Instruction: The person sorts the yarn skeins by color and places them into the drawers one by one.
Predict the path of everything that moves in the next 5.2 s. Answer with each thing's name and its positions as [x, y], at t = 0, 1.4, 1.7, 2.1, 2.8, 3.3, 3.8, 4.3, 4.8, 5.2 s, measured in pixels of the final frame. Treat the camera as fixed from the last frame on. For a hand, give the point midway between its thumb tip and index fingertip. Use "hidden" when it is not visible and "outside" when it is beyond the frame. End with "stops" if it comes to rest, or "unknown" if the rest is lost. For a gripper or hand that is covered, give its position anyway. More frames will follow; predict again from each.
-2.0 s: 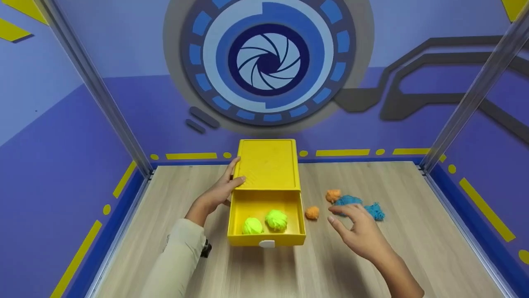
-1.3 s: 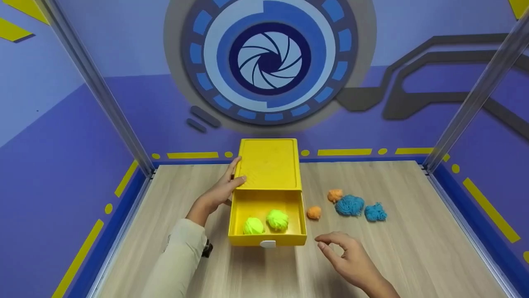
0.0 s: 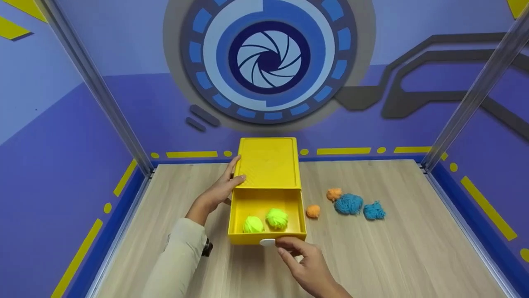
yellow plastic drawer with white handle: [267, 219] [265, 217] [265, 216] [267, 212] [266, 204] [267, 199] stops
right hand: [280, 247] [275, 243] [275, 241] [275, 232] [274, 216] [275, 206] [276, 203] [275, 203] [277, 208] [279, 213]

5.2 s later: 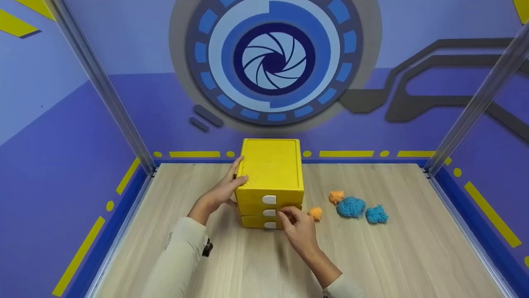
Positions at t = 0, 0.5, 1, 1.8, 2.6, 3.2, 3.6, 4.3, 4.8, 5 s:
yellow plastic drawer with white handle: [268, 211] [268, 212] [268, 211] [268, 211] [268, 220] [267, 228] stops
right hand: [281, 215] [278, 217] [277, 216] [278, 217] [276, 233] [275, 251] [277, 259] [287, 257] [314, 239] [320, 237]

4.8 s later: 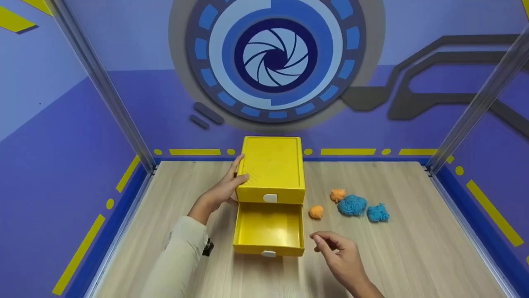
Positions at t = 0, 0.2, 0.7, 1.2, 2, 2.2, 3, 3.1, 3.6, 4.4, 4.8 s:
small blue yarn skein: [378, 214] [378, 214] [378, 214] [377, 214] [373, 217] [372, 220] [372, 221] [372, 220] [367, 219] [348, 209] [339, 208]
right hand: [315, 238] [322, 235] [349, 225] [376, 215] [371, 220] [371, 223] [371, 223] [371, 223] [365, 219] [344, 208] [334, 209]

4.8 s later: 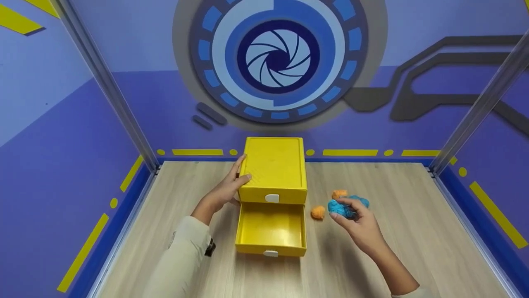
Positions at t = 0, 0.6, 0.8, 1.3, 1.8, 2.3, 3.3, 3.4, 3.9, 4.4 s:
small blue yarn skein: [341, 209] [318, 208] [310, 209] [288, 213] [271, 224] [263, 230] stops
right hand: [336, 209] [314, 209] [306, 211] [284, 216] [267, 227] [260, 235] [270, 223] [275, 221] [315, 214] [337, 220]

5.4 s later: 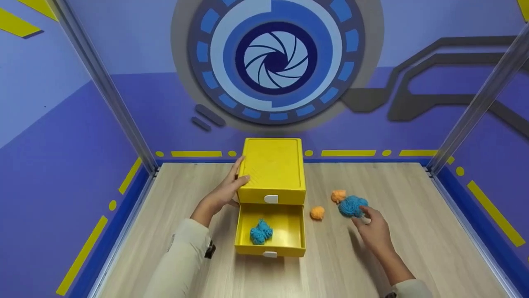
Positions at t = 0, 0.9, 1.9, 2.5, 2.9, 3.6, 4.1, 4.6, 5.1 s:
large blue yarn skein: [353, 206] [351, 207] [351, 212] [352, 217] [352, 218] [353, 217] [353, 217] [352, 215] [353, 209]

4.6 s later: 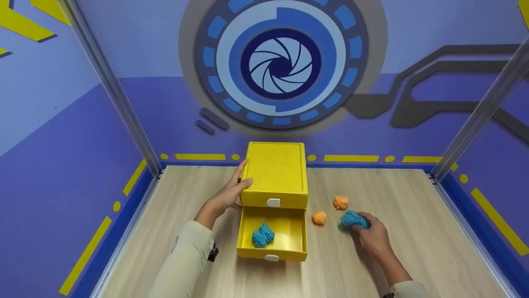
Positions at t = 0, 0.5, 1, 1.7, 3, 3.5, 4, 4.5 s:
large blue yarn skein: [355, 220] [355, 214] [344, 209] [334, 207] [304, 215] [293, 218] [287, 223] [281, 228]
right hand: [358, 222] [358, 217] [346, 210] [336, 208] [306, 216] [295, 220] [288, 225] [283, 230]

